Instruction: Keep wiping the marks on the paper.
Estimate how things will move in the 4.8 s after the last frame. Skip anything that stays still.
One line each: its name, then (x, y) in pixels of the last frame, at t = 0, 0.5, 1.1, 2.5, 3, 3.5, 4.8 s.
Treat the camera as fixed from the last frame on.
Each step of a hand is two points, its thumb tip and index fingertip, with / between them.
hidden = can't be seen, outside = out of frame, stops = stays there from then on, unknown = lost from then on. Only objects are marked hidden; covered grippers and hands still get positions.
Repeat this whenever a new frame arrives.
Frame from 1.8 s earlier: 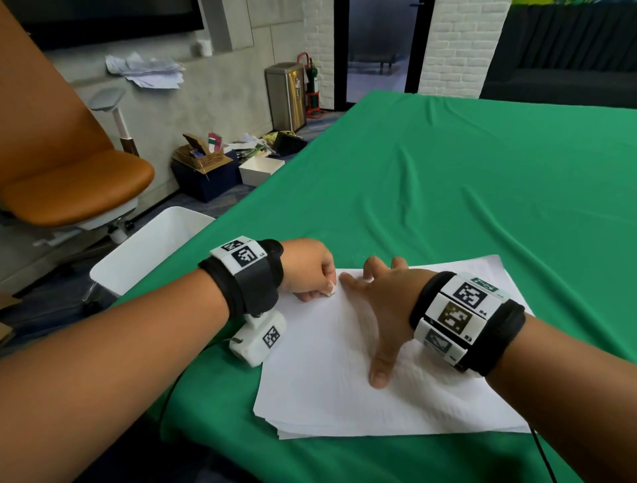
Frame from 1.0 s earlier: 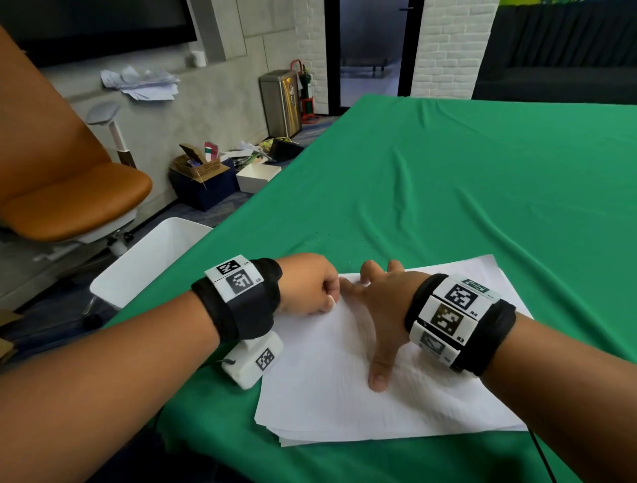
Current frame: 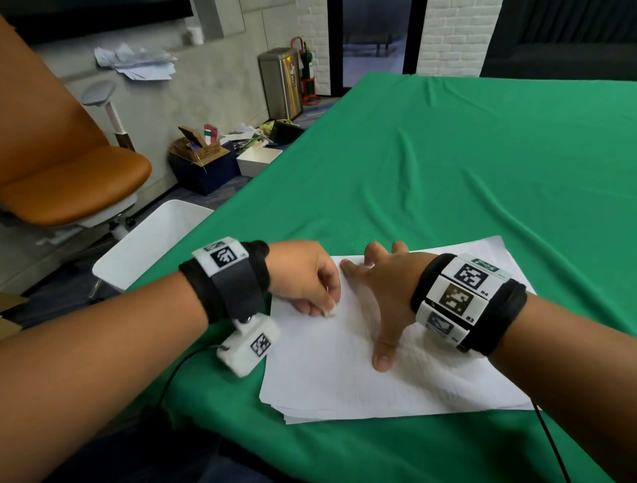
small white eraser: (331, 310) (329, 309) (330, 309) hidden (345, 427) hidden (330, 283)
left hand: (328, 305)/(331, 303) (328, 304)/(331, 300) (328, 302)/(332, 303) (343, 364)/(348, 368) (350, 408)/(355, 411) (343, 353)/(347, 355) (330, 280)/(333, 283)

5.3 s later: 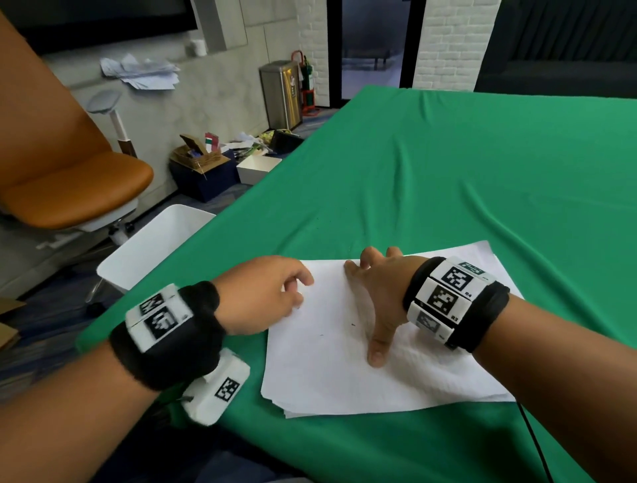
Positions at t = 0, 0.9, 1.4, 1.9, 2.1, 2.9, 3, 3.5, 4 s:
small white eraser: hidden hidden hidden (295, 365) (294, 271) (314, 264) (305, 248) (317, 273) (327, 292)
left hand: (299, 291)/(312, 288) (277, 365)/(280, 377) (272, 363)/(280, 377) (296, 351)/(302, 359) (289, 268)/(302, 268) (311, 269)/(308, 268) (303, 250)/(300, 252) (313, 281)/(314, 276) (322, 296)/(323, 296)
right hand: (374, 369)/(352, 268) (362, 273)/(352, 261) (341, 229)/(336, 220) (333, 317)/(338, 280) (340, 338)/(344, 277) (345, 333)/(347, 270) stops

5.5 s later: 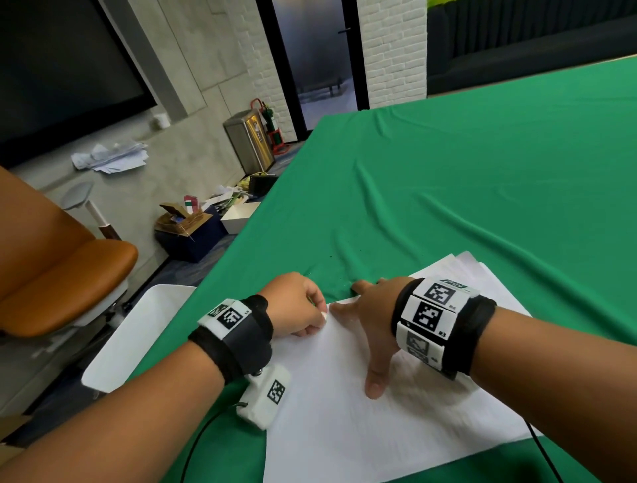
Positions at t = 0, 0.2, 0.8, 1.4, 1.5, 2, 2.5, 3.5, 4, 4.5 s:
small white eraser: (323, 316) (323, 311) (323, 309) (329, 329) (316, 317) (322, 321) (333, 356) (354, 412) (359, 442) (359, 464)
left hand: (318, 324)/(320, 321) (321, 315)/(319, 315) (320, 314)/(319, 315) (326, 333)/(323, 332) (317, 315)/(312, 315) (320, 325)/(316, 324) (332, 366)/(331, 361) (357, 415)/(353, 411) (361, 443)/(357, 437) (367, 464)/(359, 461)

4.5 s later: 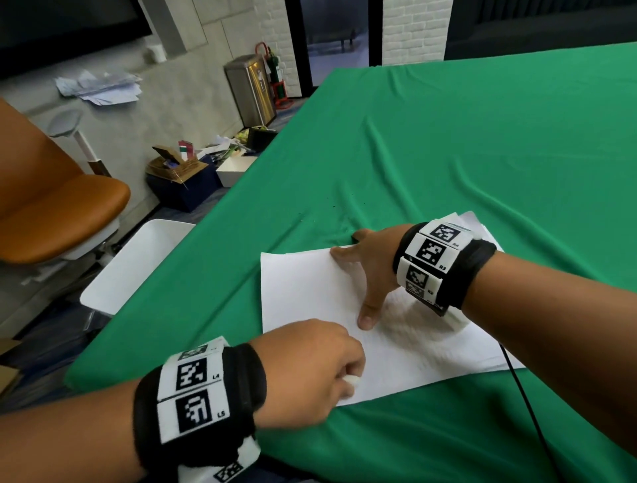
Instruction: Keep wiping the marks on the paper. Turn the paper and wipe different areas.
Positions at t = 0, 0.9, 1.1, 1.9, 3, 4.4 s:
small white eraser: (350, 380) (308, 319) (289, 344) (282, 373) (286, 375) (267, 219)
stack of white paper sheets: (386, 315) (386, 315) (386, 315) (385, 313) (370, 302) (380, 324)
left hand: (358, 381)/(351, 378) (315, 314)/(309, 315) (298, 343)/(291, 340) (280, 369)/(285, 369) (277, 366)/(287, 362) (271, 221)/(265, 225)
right hand: (360, 332)/(334, 249) (360, 335)/(332, 253) (361, 334)/(341, 255) (336, 313)/(333, 304) (291, 277)/(279, 282) (365, 331)/(341, 271)

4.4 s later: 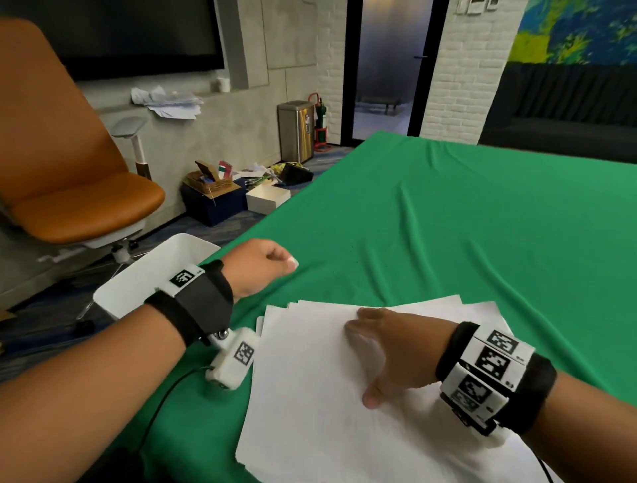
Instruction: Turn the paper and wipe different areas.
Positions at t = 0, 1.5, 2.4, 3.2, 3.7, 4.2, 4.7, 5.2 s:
small white eraser: (293, 262) (335, 354) (330, 294) (340, 334) (343, 344) (340, 341) (340, 340) (346, 345)
left hand: (296, 264)/(289, 266) (333, 353)/(334, 350) (329, 294)/(325, 287) (338, 336)/(336, 332) (341, 343)/(339, 342) (336, 341)/(336, 340) (338, 340)/(337, 341) (339, 349)/(339, 351)
right hand: (367, 403)/(352, 330) (359, 413)/(351, 335) (355, 410)/(362, 329) (355, 411)/(362, 337) (356, 409)/(361, 333) (354, 411)/(357, 330) (376, 434)/(353, 315) (376, 431)/(354, 313)

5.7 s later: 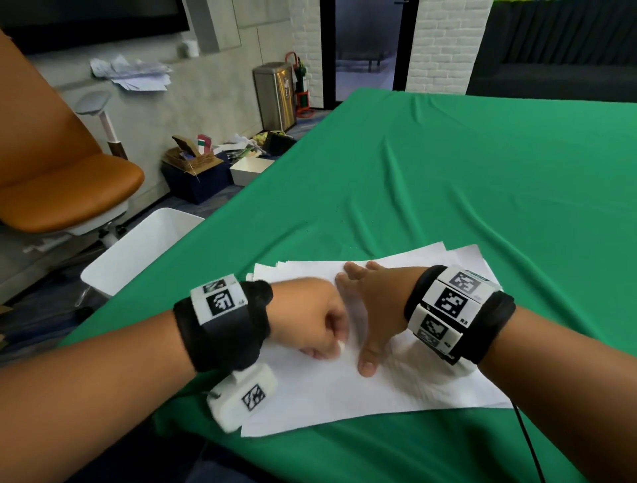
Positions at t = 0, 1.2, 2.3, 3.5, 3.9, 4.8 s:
small white eraser: (339, 347) (337, 365) (331, 367) (286, 315) (286, 316) hidden
stack of white paper sheets: (374, 337) (381, 328) (379, 326) (358, 321) stops
left hand: (332, 348)/(338, 346) (331, 360)/(335, 358) (329, 367)/(334, 364) (281, 377)/(313, 322) stops
right hand: (367, 371)/(342, 270) (365, 373)/(352, 271) (364, 374)/(352, 270) (304, 356)/(304, 365) (328, 307)/(312, 303) (310, 255)/(314, 251)

